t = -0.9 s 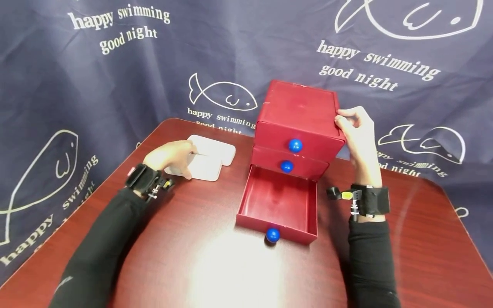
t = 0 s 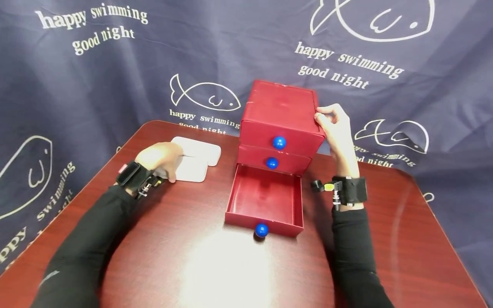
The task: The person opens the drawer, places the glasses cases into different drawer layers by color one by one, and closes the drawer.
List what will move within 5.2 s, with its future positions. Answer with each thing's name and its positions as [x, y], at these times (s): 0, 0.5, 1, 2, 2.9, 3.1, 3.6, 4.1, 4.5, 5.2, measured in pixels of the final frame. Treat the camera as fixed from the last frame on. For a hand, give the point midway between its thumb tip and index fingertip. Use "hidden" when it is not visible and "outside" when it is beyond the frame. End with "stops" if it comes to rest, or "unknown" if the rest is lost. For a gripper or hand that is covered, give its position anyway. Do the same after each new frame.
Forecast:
white glasses case: [179, 168] [181, 161] [195, 129] [243, 120] [273, 168] [274, 171] [278, 176] [277, 184] [273, 191] [275, 193]
left hand: [167, 174] [174, 163] [189, 133] [242, 129] [274, 175] [274, 179] [277, 182] [272, 193] [266, 198] [273, 200]

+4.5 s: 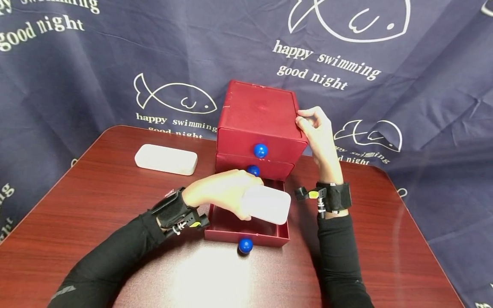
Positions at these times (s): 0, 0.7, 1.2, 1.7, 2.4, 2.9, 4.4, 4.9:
white glasses case: [257, 202] [259, 203] [251, 198] [249, 196] stops
left hand: [250, 210] [257, 211] [251, 206] [249, 204] [249, 202] [250, 201] [204, 141] [174, 136]

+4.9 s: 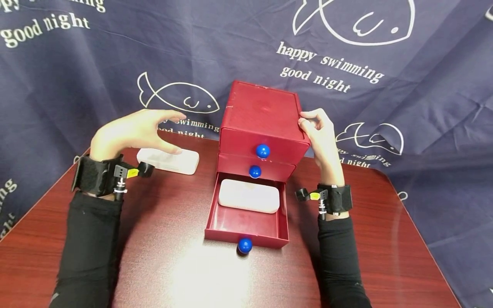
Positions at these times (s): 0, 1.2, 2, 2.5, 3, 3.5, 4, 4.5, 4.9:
white glasses case: [168, 159] [168, 160] [168, 158] [170, 141] [170, 110] [185, 84] [249, 130] [264, 183] [252, 202]
left hand: [178, 136] [163, 163] [162, 162] [161, 148] [165, 114] [187, 99] [248, 145] [258, 193] [246, 209]

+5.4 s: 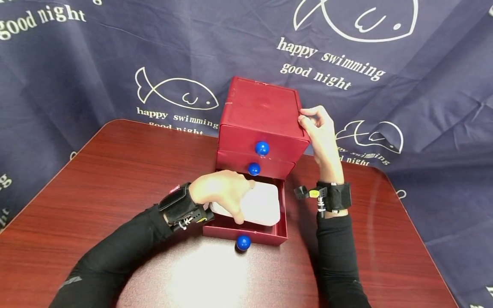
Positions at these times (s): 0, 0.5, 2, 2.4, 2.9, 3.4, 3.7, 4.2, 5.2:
left hand: [243, 210] [241, 217] [249, 215] [248, 214] [247, 217] [244, 217] [244, 217] [241, 218] [266, 249]

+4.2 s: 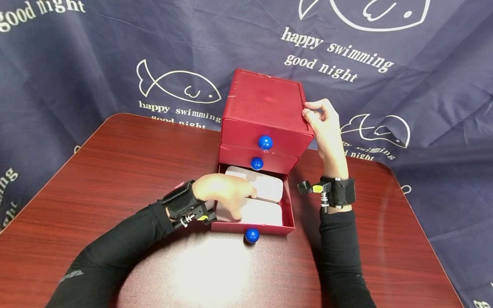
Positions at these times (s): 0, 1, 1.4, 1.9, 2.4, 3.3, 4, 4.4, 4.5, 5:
white glasses case: [254, 184] [254, 184] [254, 184] [254, 184] [254, 184] [255, 171] hidden hidden hidden hidden
white glasses case: [249, 211] [249, 210] [249, 210] [249, 210] [246, 207] [249, 181] hidden hidden hidden hidden
red drawer with blue knob: [253, 206] [253, 206] [254, 205] [254, 205] [251, 205] [253, 187] [254, 176] [254, 175] [254, 175] hidden
left hand: [243, 213] [269, 245] [252, 251] [252, 241] [252, 239] [252, 206] [254, 188] [253, 184] [253, 183] unknown

